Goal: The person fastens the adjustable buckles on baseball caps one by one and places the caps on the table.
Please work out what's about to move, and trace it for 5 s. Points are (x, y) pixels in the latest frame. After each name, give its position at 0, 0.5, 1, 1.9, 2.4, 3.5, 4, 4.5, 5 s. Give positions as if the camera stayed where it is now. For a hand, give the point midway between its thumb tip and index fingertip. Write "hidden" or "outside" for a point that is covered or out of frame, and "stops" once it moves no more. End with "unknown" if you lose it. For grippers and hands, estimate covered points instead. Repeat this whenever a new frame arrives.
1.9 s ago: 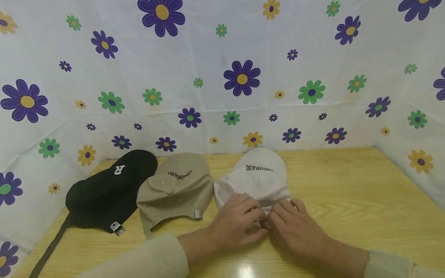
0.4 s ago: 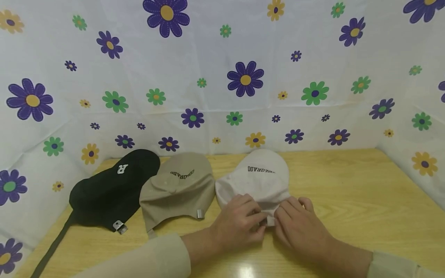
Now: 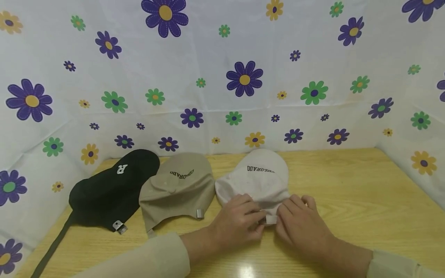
right hand: (271, 214) (264, 215) (259, 216) (259, 217) (262, 218) (270, 220) (266, 220) (263, 220) (266, 219)

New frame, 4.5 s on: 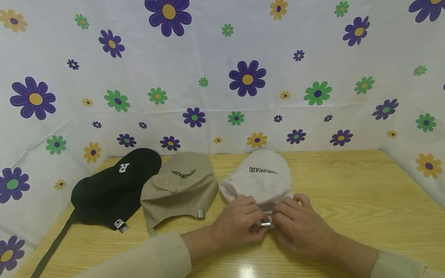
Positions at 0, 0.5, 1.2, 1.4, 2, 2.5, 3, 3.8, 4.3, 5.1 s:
right hand: (264, 221) (267, 220) (267, 219) (267, 218) (270, 215) (270, 216) (261, 218) (264, 221) (269, 219) (262, 218)

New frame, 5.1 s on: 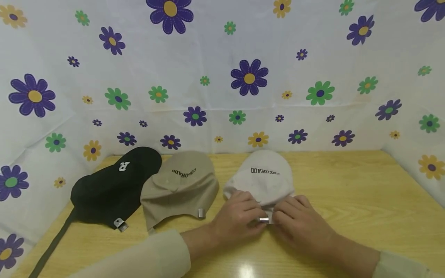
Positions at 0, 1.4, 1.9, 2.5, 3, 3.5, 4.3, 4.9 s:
right hand: (263, 218) (269, 216) (273, 215) (275, 217) (269, 218) (259, 215) stops

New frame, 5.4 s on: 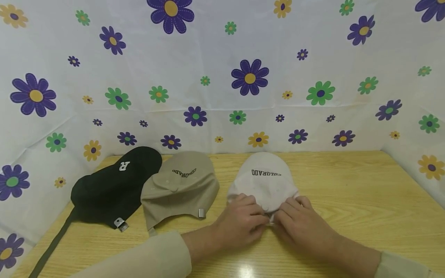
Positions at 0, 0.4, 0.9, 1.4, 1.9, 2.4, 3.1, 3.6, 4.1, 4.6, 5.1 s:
white Colorado baseball cap: (264, 185) (263, 185) (265, 185) (265, 191) (266, 198) (268, 198) (270, 193) (273, 192) (278, 192) (285, 191) (300, 190)
left hand: (258, 217) (255, 212) (257, 203) (255, 204) (255, 207) (254, 202) (256, 199) (255, 200) (257, 201) (259, 204) (262, 207)
right hand: (264, 218) (265, 218) (265, 219) (265, 207) (268, 205) (267, 204) (264, 201) (267, 202) (274, 204) (282, 200) (297, 200)

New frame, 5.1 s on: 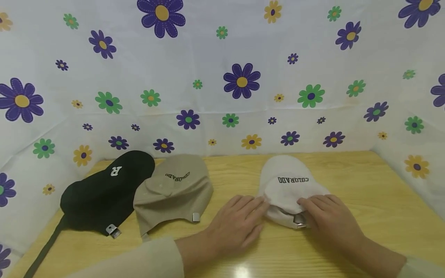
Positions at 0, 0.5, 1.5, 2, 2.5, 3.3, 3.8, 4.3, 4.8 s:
white Colorado baseball cap: (292, 192) (308, 192) (334, 189) (343, 187) (356, 187) (369, 184) (369, 178) stops
tan Colorado baseball cap: (175, 189) (175, 189) (175, 189) (175, 189) (174, 193) (176, 192) (180, 187) stops
left hand: (256, 209) (251, 212) (212, 187) (198, 189) (177, 187) (151, 192) (156, 187) stops
right hand: (290, 202) (307, 202) (332, 199) (344, 200) (356, 199) (372, 191) (371, 189) (364, 197) (355, 199)

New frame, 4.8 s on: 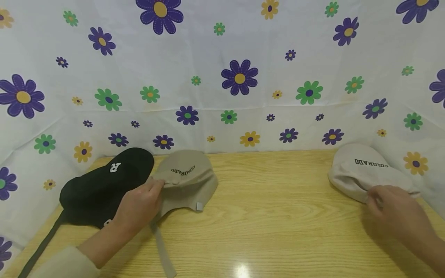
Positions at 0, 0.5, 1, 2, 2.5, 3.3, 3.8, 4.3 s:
tan Colorado baseball cap: (181, 183) (185, 184) (192, 185) (214, 185) (224, 186) (241, 186) (247, 186) (247, 186)
left hand: (158, 183) (163, 184) (170, 186) (191, 186) (201, 186) (217, 186) (223, 187) (217, 185)
right hand: (353, 196) (348, 197) (334, 199) (310, 198) (294, 199) (266, 205) (261, 207) (259, 208)

